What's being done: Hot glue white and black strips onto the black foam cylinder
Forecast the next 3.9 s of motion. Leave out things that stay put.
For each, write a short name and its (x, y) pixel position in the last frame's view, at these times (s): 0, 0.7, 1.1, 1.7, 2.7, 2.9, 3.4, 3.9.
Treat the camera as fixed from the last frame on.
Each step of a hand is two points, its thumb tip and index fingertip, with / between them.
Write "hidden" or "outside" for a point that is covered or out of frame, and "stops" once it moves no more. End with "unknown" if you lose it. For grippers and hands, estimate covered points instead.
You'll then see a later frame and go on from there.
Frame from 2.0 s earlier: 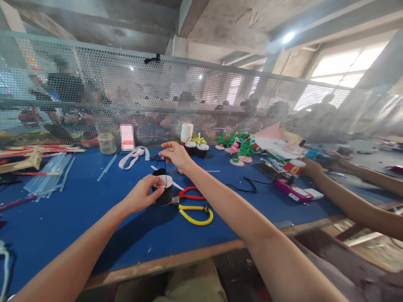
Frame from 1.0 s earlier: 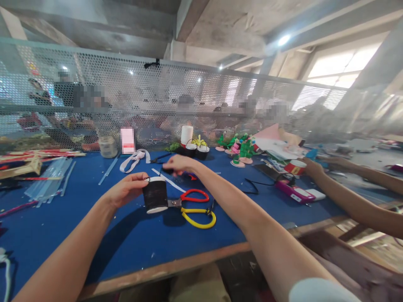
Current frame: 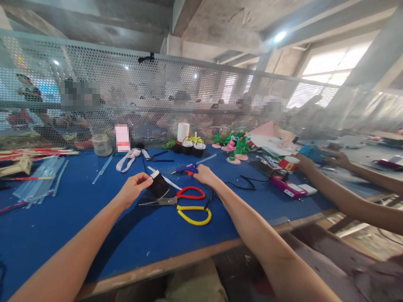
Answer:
blue hot glue gun: (188, 170) (175, 179) (175, 179) (175, 179) (173, 180) (173, 178) (173, 180) (176, 174)
right hand: (192, 175)/(191, 173) (173, 184)/(174, 187) (173, 185)/(173, 186) (173, 184)/(172, 184) (172, 185)/(171, 187) (172, 184)/(173, 187) (172, 183)/(172, 186) (174, 182)/(176, 186)

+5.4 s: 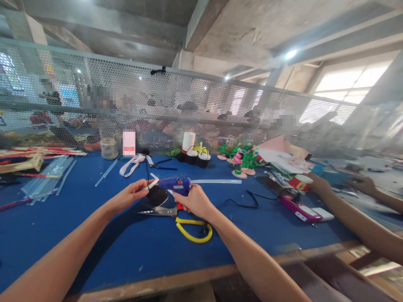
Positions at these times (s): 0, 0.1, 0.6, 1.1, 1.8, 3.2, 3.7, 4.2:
blue hot glue gun: (178, 184) (179, 182) (180, 180) (178, 183) (175, 188) (194, 184) stops
left hand: (151, 189)/(145, 193) (150, 189)/(145, 193) (151, 189)/(144, 192) (151, 190)/(144, 192) (152, 190)/(145, 192) (157, 196)/(152, 199) (156, 190)/(151, 194) (157, 193)/(151, 196)
right hand: (174, 193)/(178, 201) (176, 191)/(179, 199) (177, 189)/(180, 197) (175, 192)/(178, 200) (173, 196)/(176, 203) (154, 172)/(156, 186) (166, 178)/(167, 180) (168, 181)/(172, 183)

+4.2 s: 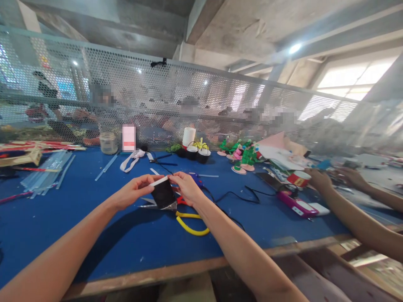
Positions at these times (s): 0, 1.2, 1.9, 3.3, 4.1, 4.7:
blue hot glue gun: (196, 179) (196, 179) (196, 179) (189, 176) (177, 180) (174, 183)
left hand: (157, 187)/(151, 190) (152, 186)/(151, 188) (160, 190)/(159, 184) (158, 184)/(154, 187) stops
right hand: (168, 176)/(172, 178) (169, 175)/(172, 178) (165, 180)/(166, 180) (192, 179)/(191, 178) (175, 185)/(177, 190) (175, 188)/(172, 185)

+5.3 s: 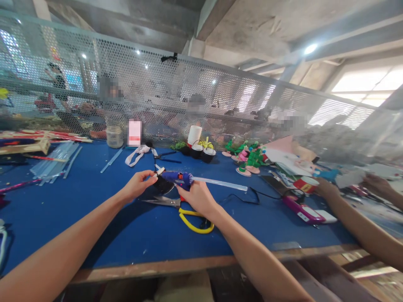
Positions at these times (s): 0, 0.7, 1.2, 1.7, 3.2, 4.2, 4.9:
blue hot glue gun: (179, 179) (182, 177) (186, 174) (185, 175) (183, 177) (190, 172) (191, 170)
right hand: (180, 184)/(179, 183) (180, 183)/(180, 185) (183, 180)/(186, 186) (182, 181)/(187, 188) (181, 184)/(186, 192) (185, 180)/(190, 190) (186, 179)/(190, 186)

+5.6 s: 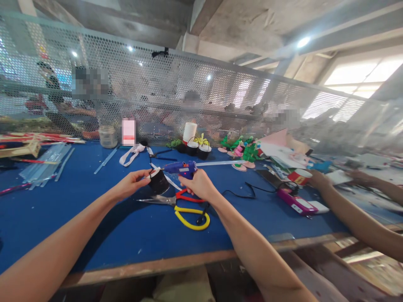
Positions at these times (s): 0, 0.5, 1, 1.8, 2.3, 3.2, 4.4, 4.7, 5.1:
blue hot glue gun: (183, 169) (193, 162) (193, 175) (193, 175) (193, 175) (193, 175) (193, 175) (193, 175) (189, 174)
left hand: (155, 179)/(149, 183) (154, 178)/(149, 182) (152, 182)/(154, 184) (155, 179)/(153, 183) (155, 181)/(153, 185) (160, 184)/(158, 182) (159, 179)/(155, 182) stops
right hand: (180, 177)/(184, 185) (190, 166)/(192, 171) (180, 166)/(181, 170) (169, 169)/(171, 172) (168, 170)/(170, 170) (163, 175)/(166, 178) (170, 174)/(169, 171) (198, 159)/(193, 158) (196, 180)/(197, 180)

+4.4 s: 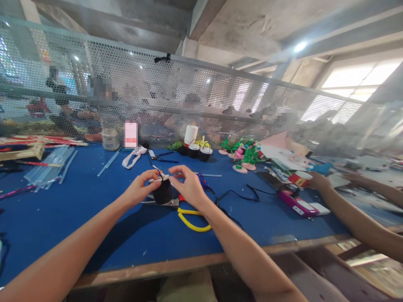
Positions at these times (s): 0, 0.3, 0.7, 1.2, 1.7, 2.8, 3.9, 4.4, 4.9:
black foam cylinder with white top: (162, 190) (163, 186) (163, 185) stops
blue hot glue gun: (201, 179) (201, 179) (193, 176) (189, 166) (177, 178) (176, 178) (183, 174) (182, 176) (177, 179)
left hand: (163, 181)/(159, 184) (162, 180)/(158, 183) (161, 180)/(157, 183) (156, 177)/(153, 181) stops
right hand: (174, 176)/(173, 173) (201, 162)/(196, 161) (198, 182)/(199, 182) (183, 174)/(183, 179) (175, 184)/(176, 186) (175, 184)/(178, 190) (179, 181)/(183, 189) (178, 182)/(182, 190) (175, 185)/(180, 194)

